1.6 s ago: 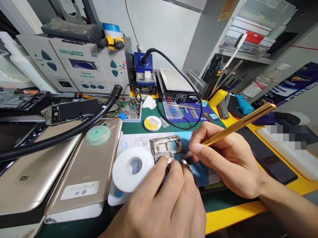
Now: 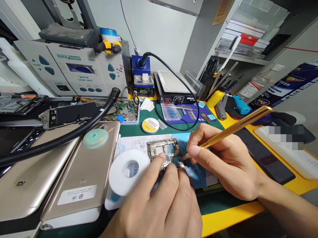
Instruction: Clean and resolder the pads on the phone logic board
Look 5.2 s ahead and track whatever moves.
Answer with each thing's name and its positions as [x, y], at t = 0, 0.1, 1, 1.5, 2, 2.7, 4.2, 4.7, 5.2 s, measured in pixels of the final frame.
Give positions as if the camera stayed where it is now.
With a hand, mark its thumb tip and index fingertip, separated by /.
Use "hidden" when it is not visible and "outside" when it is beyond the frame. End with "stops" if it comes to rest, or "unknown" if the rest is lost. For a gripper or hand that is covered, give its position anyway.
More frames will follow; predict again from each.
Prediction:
left hand: [186, 197]/[188, 182] [187, 197]/[188, 184] [190, 205]/[184, 193] [189, 202]/[185, 191] [189, 201]/[186, 189] [189, 201]/[185, 192] [189, 200]/[187, 188] [188, 201]/[187, 189] [188, 202]/[187, 191]
right hand: [189, 145]/[195, 159] [189, 145]/[195, 160] [185, 150]/[191, 162] [186, 149]/[191, 162] [185, 150]/[190, 161] stops

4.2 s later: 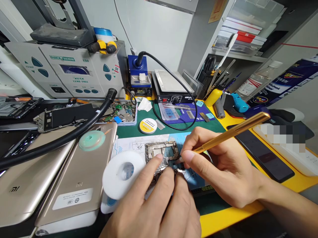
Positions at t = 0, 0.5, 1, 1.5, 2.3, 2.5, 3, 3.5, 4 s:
gold-handled precision knife: [223, 137] [223, 137] [222, 138] [222, 135] [213, 118] [212, 117] [212, 116] [226, 114] [217, 134]
left hand: [187, 201]/[185, 188] [186, 202]/[185, 189] [186, 203]/[185, 192] [185, 201]/[185, 189] [184, 201]/[183, 187] [184, 203]/[184, 191] [194, 207]/[196, 192] [194, 202]/[212, 196] [201, 159]/[221, 137]
right hand: [183, 152]/[188, 163] [183, 151]/[188, 162] [183, 152]/[188, 163] [183, 149]/[188, 161] [179, 134]/[198, 142] [179, 129]/[197, 142] [191, 114]/[203, 141] [224, 98]/[221, 129] [212, 121]/[230, 145]

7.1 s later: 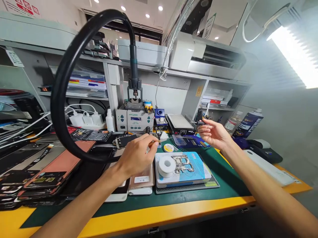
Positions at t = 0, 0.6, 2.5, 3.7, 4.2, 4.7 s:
gold-handled precision knife: [153, 143] [161, 157] hidden hidden hidden [155, 153]
soldering iron: [200, 126] [200, 141] [195, 142] stops
left hand: [158, 144]/[157, 143] [164, 159]/[168, 159] unknown
right hand: [201, 119]/[195, 120] [197, 139]/[195, 142] [196, 144]/[195, 146] [195, 143]/[195, 146] [196, 143]/[195, 145] [198, 145]/[198, 146]

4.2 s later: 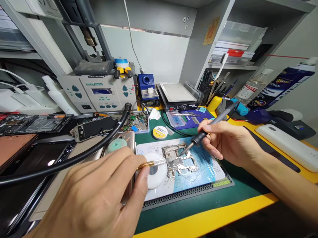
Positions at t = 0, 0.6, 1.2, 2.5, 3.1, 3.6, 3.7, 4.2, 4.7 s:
gold-handled precision knife: hidden [128, 152] [123, 130] [149, 132] [155, 139] hidden hidden hidden [161, 139]
soldering iron: [207, 131] [209, 133] [213, 131] [213, 131] [210, 132] [210, 133] [209, 132] [210, 130] [210, 125]
right hand: [204, 128]/[202, 131] [208, 130]/[208, 132] [209, 127]/[211, 131] [208, 127]/[211, 131] [206, 127]/[211, 132] [205, 131]/[209, 133] [205, 130]/[209, 133] [205, 129]/[212, 131] [203, 122]/[220, 132]

